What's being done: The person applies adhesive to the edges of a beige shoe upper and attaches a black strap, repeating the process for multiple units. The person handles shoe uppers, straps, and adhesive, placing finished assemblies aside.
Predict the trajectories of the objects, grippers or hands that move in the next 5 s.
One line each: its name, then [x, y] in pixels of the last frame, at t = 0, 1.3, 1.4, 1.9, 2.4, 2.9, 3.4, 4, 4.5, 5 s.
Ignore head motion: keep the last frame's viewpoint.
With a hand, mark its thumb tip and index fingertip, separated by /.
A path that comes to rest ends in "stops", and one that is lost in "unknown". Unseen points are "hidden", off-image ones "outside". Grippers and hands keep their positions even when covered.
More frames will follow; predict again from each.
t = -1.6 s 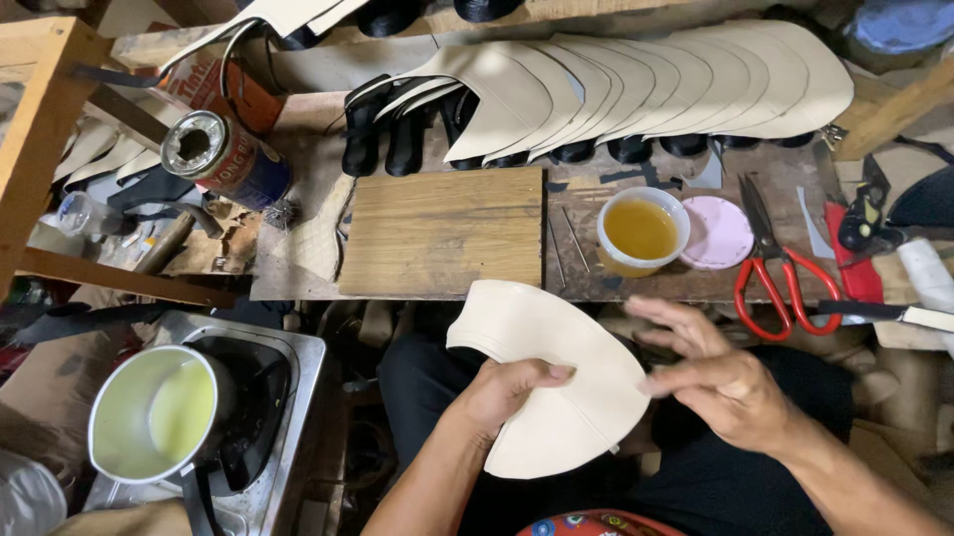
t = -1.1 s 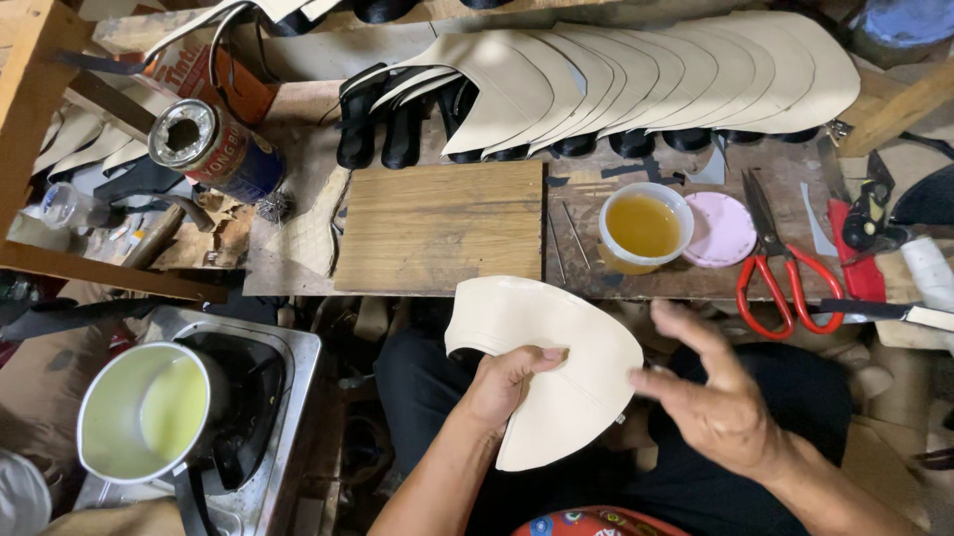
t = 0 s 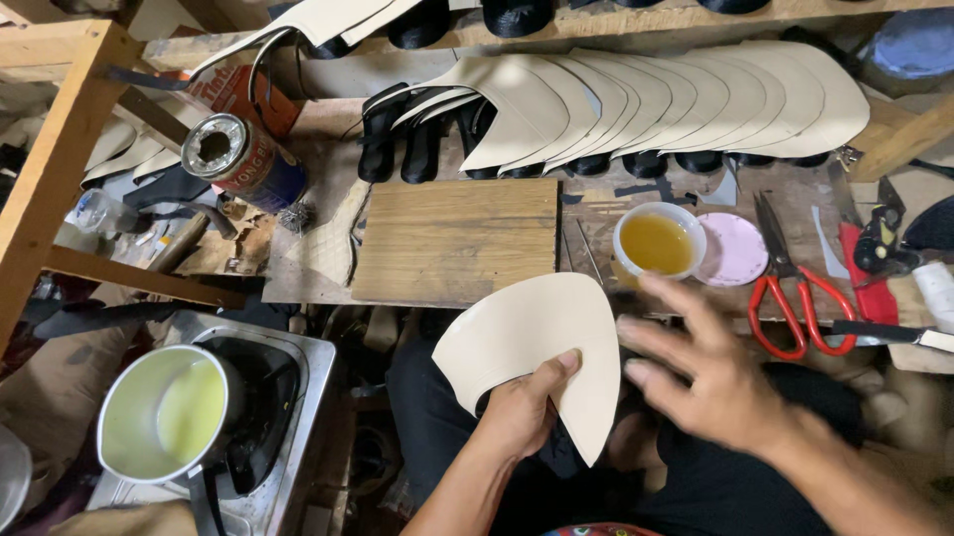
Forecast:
beige and black shoe upper with strap: [537, 339] [516, 322] [517, 320] [541, 318] [536, 317] [624, 373] [620, 365] [583, 384] [622, 424] [654, 434]
left hand: [572, 357]/[580, 332] [574, 364]/[584, 363] [574, 356]/[589, 354] [596, 358]/[616, 358] [589, 350]/[614, 349] [652, 433]/[652, 413] [389, 288]/[410, 260] [549, 276]/[585, 250] [637, 318]/[655, 295] [659, 340]/[679, 306]
right hand: [639, 371]/[627, 329] [650, 308]/[672, 311] [645, 375]/[634, 346] [656, 403]/[620, 392] [647, 412]/[620, 413] [674, 365]/[704, 271] [679, 408]/[705, 324] [668, 301]/[673, 273] [702, 303]/[699, 275] [697, 338]/[670, 318]

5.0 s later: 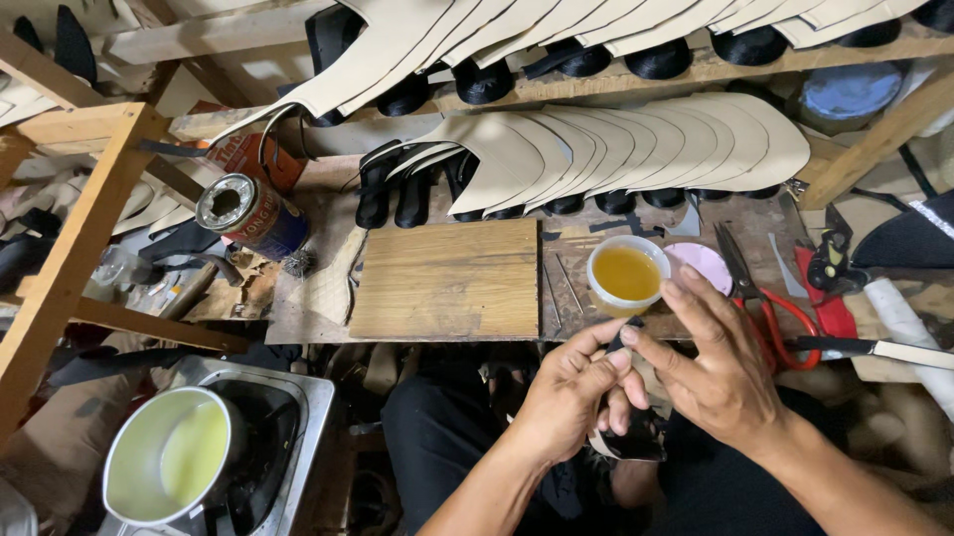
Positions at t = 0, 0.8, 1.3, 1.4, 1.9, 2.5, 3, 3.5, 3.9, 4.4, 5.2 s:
beige and black shoe upper with strap: [619, 439] [614, 446] [644, 445] [676, 435] [806, 440] outside outside outside hidden hidden hidden
beige and black shoe upper with strap: [909, 241] [909, 241] [909, 241] [909, 241] [909, 241] [909, 241] [909, 241] [909, 241] [909, 241] outside [594, 435]
left hand: [620, 354]/[638, 324] [599, 360]/[624, 335] [581, 366]/[602, 316] [654, 433]/[669, 399] [727, 432]/[728, 388] outside outside [797, 528]/[829, 498] [736, 491]/[756, 463] [715, 460]/[731, 438] [577, 376]/[578, 364]
right hand: [657, 352]/[627, 333] [670, 378]/[650, 336] [680, 453]/[680, 371] [694, 451]/[695, 365] [838, 503]/[865, 415] outside outside outside outside outside [650, 317]/[662, 279]

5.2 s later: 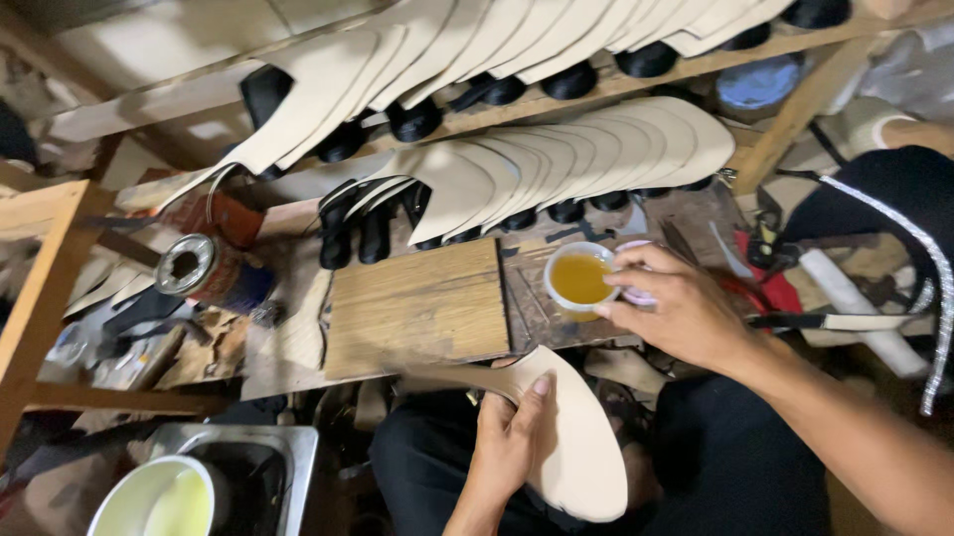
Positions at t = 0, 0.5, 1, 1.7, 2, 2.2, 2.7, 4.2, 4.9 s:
beige and black shoe upper with strap: [569, 435] [555, 448] [584, 459] [566, 430] [561, 435] [554, 437] [578, 452] [557, 438] [563, 445]
left hand: [545, 379]/[546, 368] [516, 396]/[533, 401] [554, 402]/[569, 404] [548, 424]/[552, 403] [546, 426]/[552, 400] [530, 426]/[537, 398] [562, 449]/[575, 415] [551, 446]/[560, 422] [542, 460]/[560, 426]
right hand: [604, 312]/[610, 275] [589, 324]/[601, 326] [612, 391]/[571, 382] [587, 408]/[565, 359] [559, 321]/[561, 275] [567, 319]/[577, 289] [601, 402]/[562, 392] [628, 410]/[601, 395] [613, 422]/[588, 420]

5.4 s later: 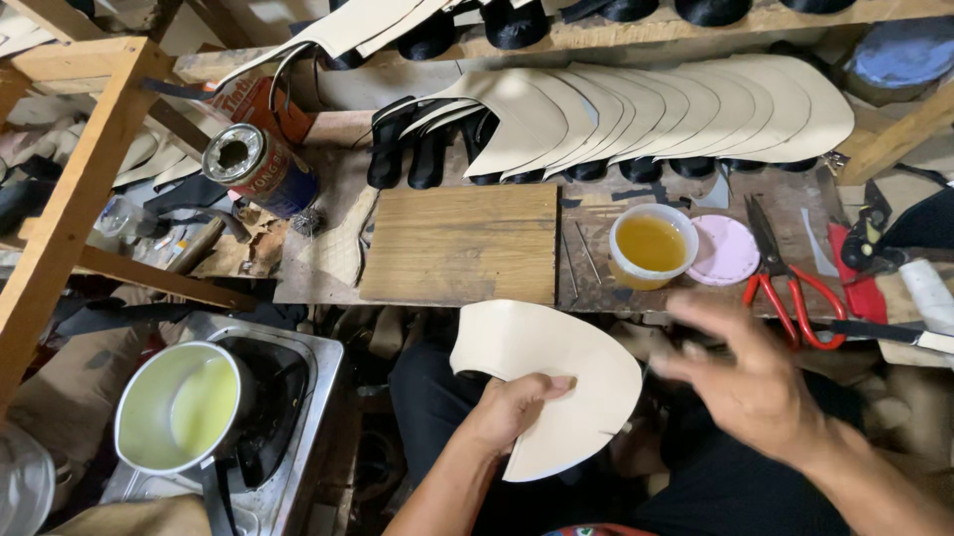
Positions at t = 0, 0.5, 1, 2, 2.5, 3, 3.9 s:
beige and black shoe upper with strap: [563, 375] [551, 367] [561, 361] [535, 331] [555, 328] [537, 319] [538, 306]
left hand: [557, 384]/[575, 365] [552, 371]/[568, 353] [563, 356]/[589, 346] [569, 355]/[579, 335] [586, 354]/[599, 333] [575, 342]/[588, 325] [591, 339]/[613, 342]
right hand: [687, 363]/[658, 352] [653, 284]/[670, 270] [653, 359]/[627, 332] [639, 275]/[658, 252] [653, 361]/[626, 336] [639, 393]/[625, 358] [649, 395]/[622, 387]

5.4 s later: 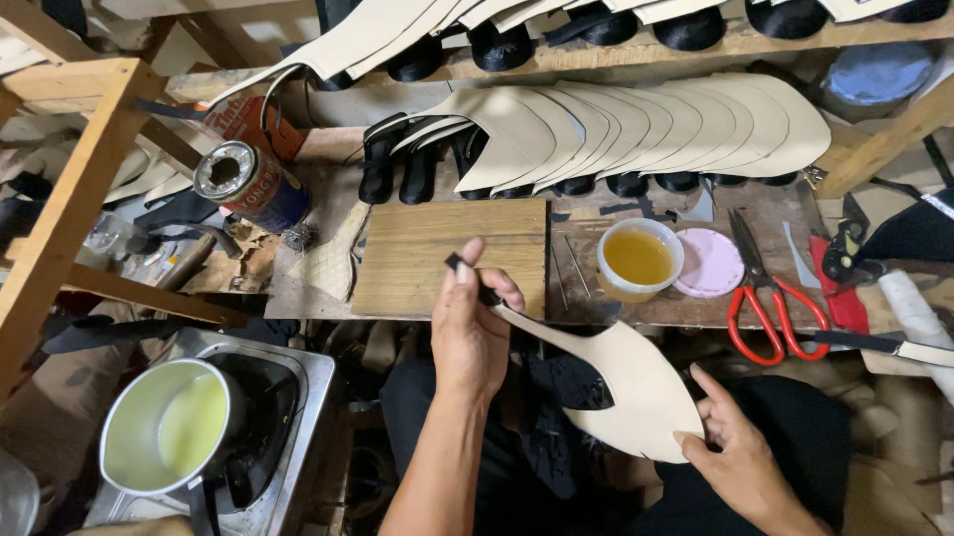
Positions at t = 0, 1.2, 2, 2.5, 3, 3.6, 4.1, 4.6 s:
beige and black shoe upper with strap: [638, 390] [623, 424] [615, 433] [611, 436] [597, 442] [593, 435] [578, 427] [613, 404]
left hand: [462, 270]/[482, 243] [634, 329]/[654, 311] [622, 348]/[651, 314] [617, 356]/[645, 324] [598, 354]/[628, 319] [590, 346]/[614, 312] [561, 324]/[577, 291] [549, 327]/[592, 301]
right hand: [677, 438]/[694, 371] [670, 345]/[662, 298] [709, 332]/[681, 305] [684, 339]/[658, 308] [640, 307]/[653, 279] [644, 334]/[613, 308] [627, 403]/[635, 331] [646, 417]/[666, 347]

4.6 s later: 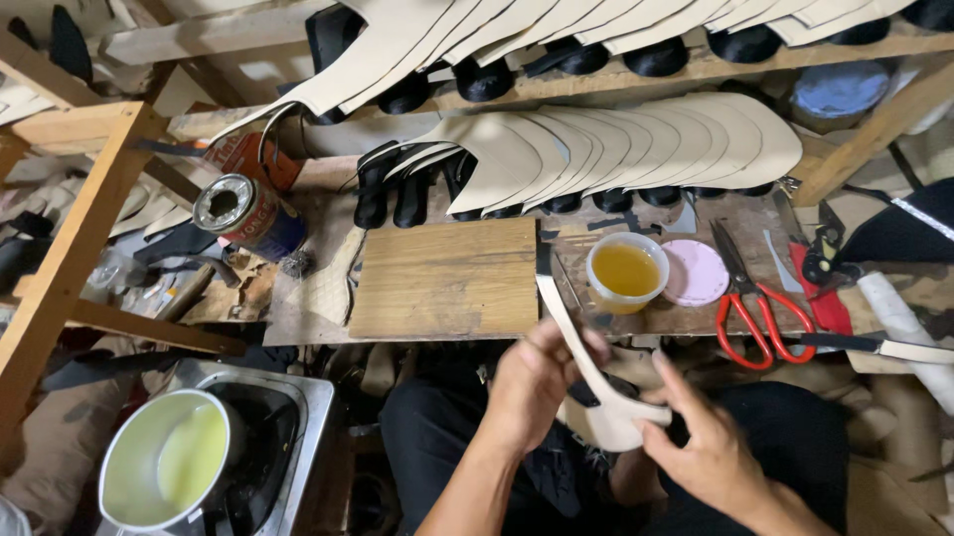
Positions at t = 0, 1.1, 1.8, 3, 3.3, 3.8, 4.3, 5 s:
beige and black shoe upper with strap: [608, 414] [923, 448] outside hidden hidden hidden hidden hidden
beige and black shoe upper with strap: [906, 231] [906, 231] [906, 231] [906, 231] [951, 240] [629, 374] [554, 449] [586, 465]
left hand: [540, 340]/[582, 314] [811, 410]/[809, 329] outside [665, 469]/[676, 444] [676, 447]/[686, 424] [690, 390]/[704, 340] [534, 391]/[544, 380] [583, 391]/[599, 389]
right hand: [643, 427]/[657, 356] outside outside outside outside [762, 374]/[760, 293] [610, 319]/[616, 271] [643, 394]/[602, 373]

